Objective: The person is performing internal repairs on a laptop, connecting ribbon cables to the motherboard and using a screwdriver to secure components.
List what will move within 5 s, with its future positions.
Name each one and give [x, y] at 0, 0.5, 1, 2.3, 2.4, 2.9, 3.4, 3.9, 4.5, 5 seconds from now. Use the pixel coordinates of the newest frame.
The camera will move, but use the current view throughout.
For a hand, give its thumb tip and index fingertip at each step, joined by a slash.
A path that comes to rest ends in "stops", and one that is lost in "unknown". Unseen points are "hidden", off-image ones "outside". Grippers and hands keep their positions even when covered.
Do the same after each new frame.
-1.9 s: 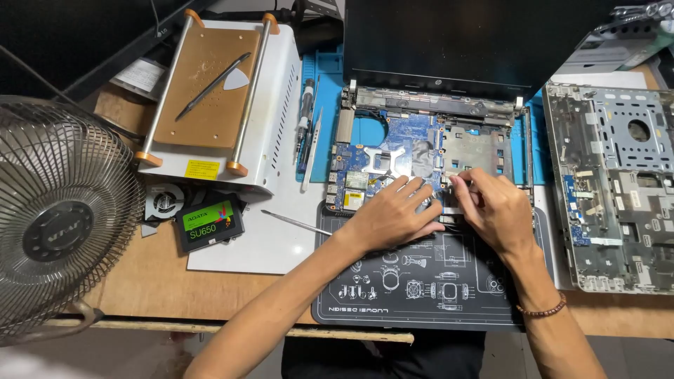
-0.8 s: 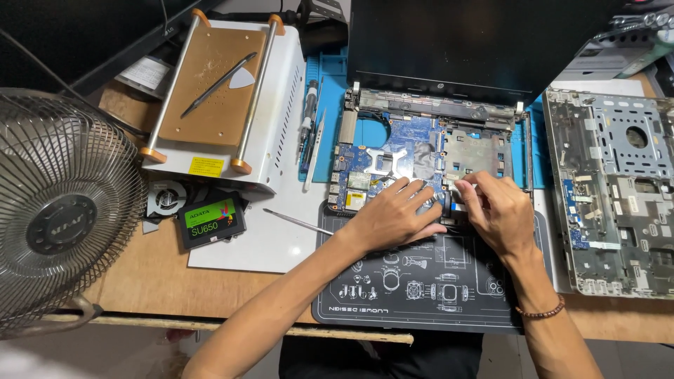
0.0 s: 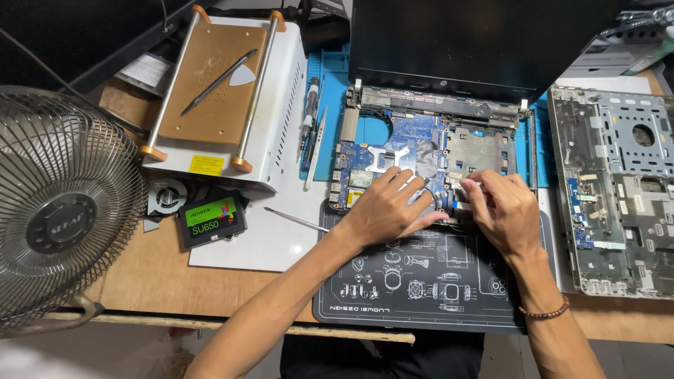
left hand: [444, 217]/[422, 198] [370, 134]/[371, 143] [345, 122]/[353, 123] [454, 219]/[453, 226] [453, 218]/[452, 223] [444, 210]/[440, 216] [375, 156]/[387, 152] [351, 134]/[349, 130] [387, 160]/[391, 156] [357, 136]/[358, 132]
right hand: [466, 181]/[468, 186] [474, 179]/[476, 184] [472, 178]/[475, 183] [620, 210]/[592, 196] [612, 210]/[588, 196] [582, 208]/[560, 196] [521, 189]/[512, 190] [459, 190]/[464, 196] stops

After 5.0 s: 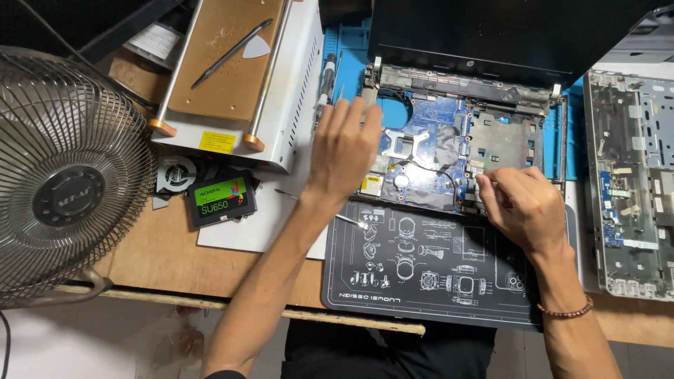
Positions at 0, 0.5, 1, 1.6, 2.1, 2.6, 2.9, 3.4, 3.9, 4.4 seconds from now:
black plastic spudger: [232, 54] [232, 54] [228, 55] [296, 51] [477, 96] [457, 116] [454, 118] [449, 124] [449, 129] [444, 132]
left hand: [373, 119]/[375, 114] [218, 74]/[216, 64] [218, 78]/[210, 67] [239, 72]/[252, 62] [386, 107]/[388, 102] [411, 91]/[410, 94] stops
right hand: [480, 181]/[486, 186] [475, 181]/[483, 187] [287, 137]/[292, 121] [312, 120]/[313, 74] [464, 89]/[459, 85] [447, 109]/[451, 106] [444, 114]/[445, 110] [439, 119]/[441, 117] [440, 113]/[449, 123] [436, 119]/[441, 142]

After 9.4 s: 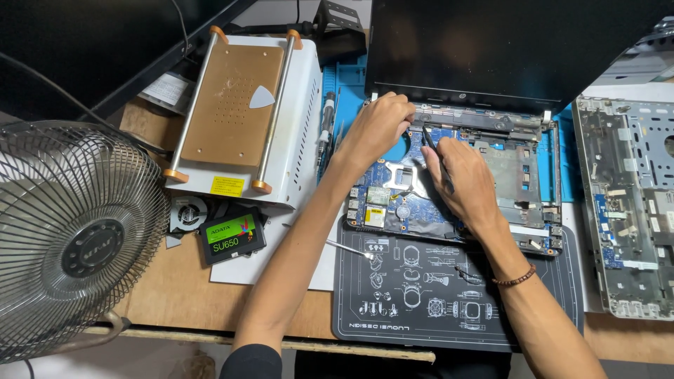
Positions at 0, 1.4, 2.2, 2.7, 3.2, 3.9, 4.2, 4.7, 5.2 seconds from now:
black plastic spudger: [439, 160] [438, 154] [442, 156] [439, 154] [466, 149] [457, 137] stops
right hand: [424, 152]/[439, 166] [429, 148]/[436, 161] [434, 147]/[439, 163] [430, 147]/[436, 162] [464, 136]/[450, 137] [448, 133]/[450, 129] [453, 133]/[456, 133] stops

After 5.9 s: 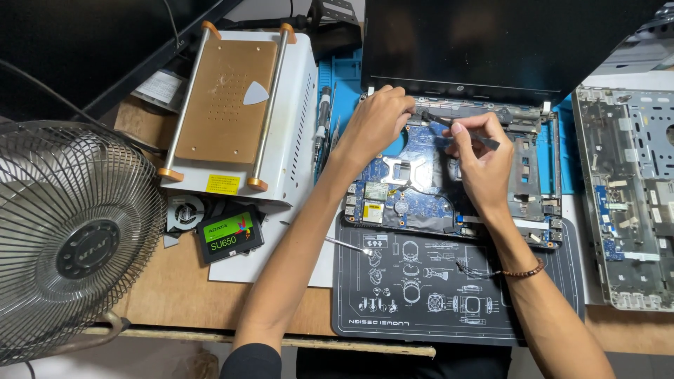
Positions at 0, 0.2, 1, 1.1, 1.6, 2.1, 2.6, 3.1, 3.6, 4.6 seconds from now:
left hand: [407, 115]/[409, 117] [407, 115]/[409, 117] [412, 116]/[411, 117] [412, 115]/[413, 117] [414, 116]/[414, 116] [414, 115]/[414, 114] [411, 108]/[418, 103] [424, 126]/[417, 117] [424, 121]/[422, 114] [407, 100]/[411, 99]

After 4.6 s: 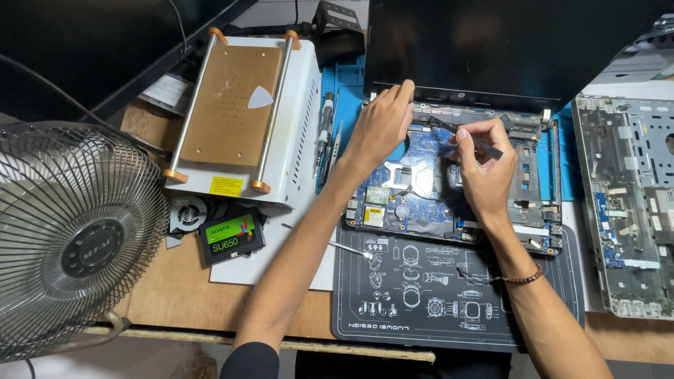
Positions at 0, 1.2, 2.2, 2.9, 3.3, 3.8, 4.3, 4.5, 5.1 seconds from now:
black plastic spudger: [464, 137] [465, 148] [454, 152] [455, 153] [457, 150] [452, 149] [455, 147] [456, 148] [466, 135]
left hand: [409, 106]/[413, 104] [421, 120]/[420, 112] [420, 120]/[421, 112] [420, 116]/[425, 112] [422, 116]/[425, 111] [424, 117]/[425, 109] [422, 116]/[425, 109] [423, 118]/[428, 109] [416, 93]/[410, 96]
right hand: [463, 130]/[460, 128] [460, 147]/[460, 142] [450, 154]/[449, 152] [451, 152]/[450, 150] [454, 149]/[455, 147] [443, 142]/[448, 144] [453, 139]/[457, 142] [456, 139]/[458, 141] [460, 135]/[463, 130]

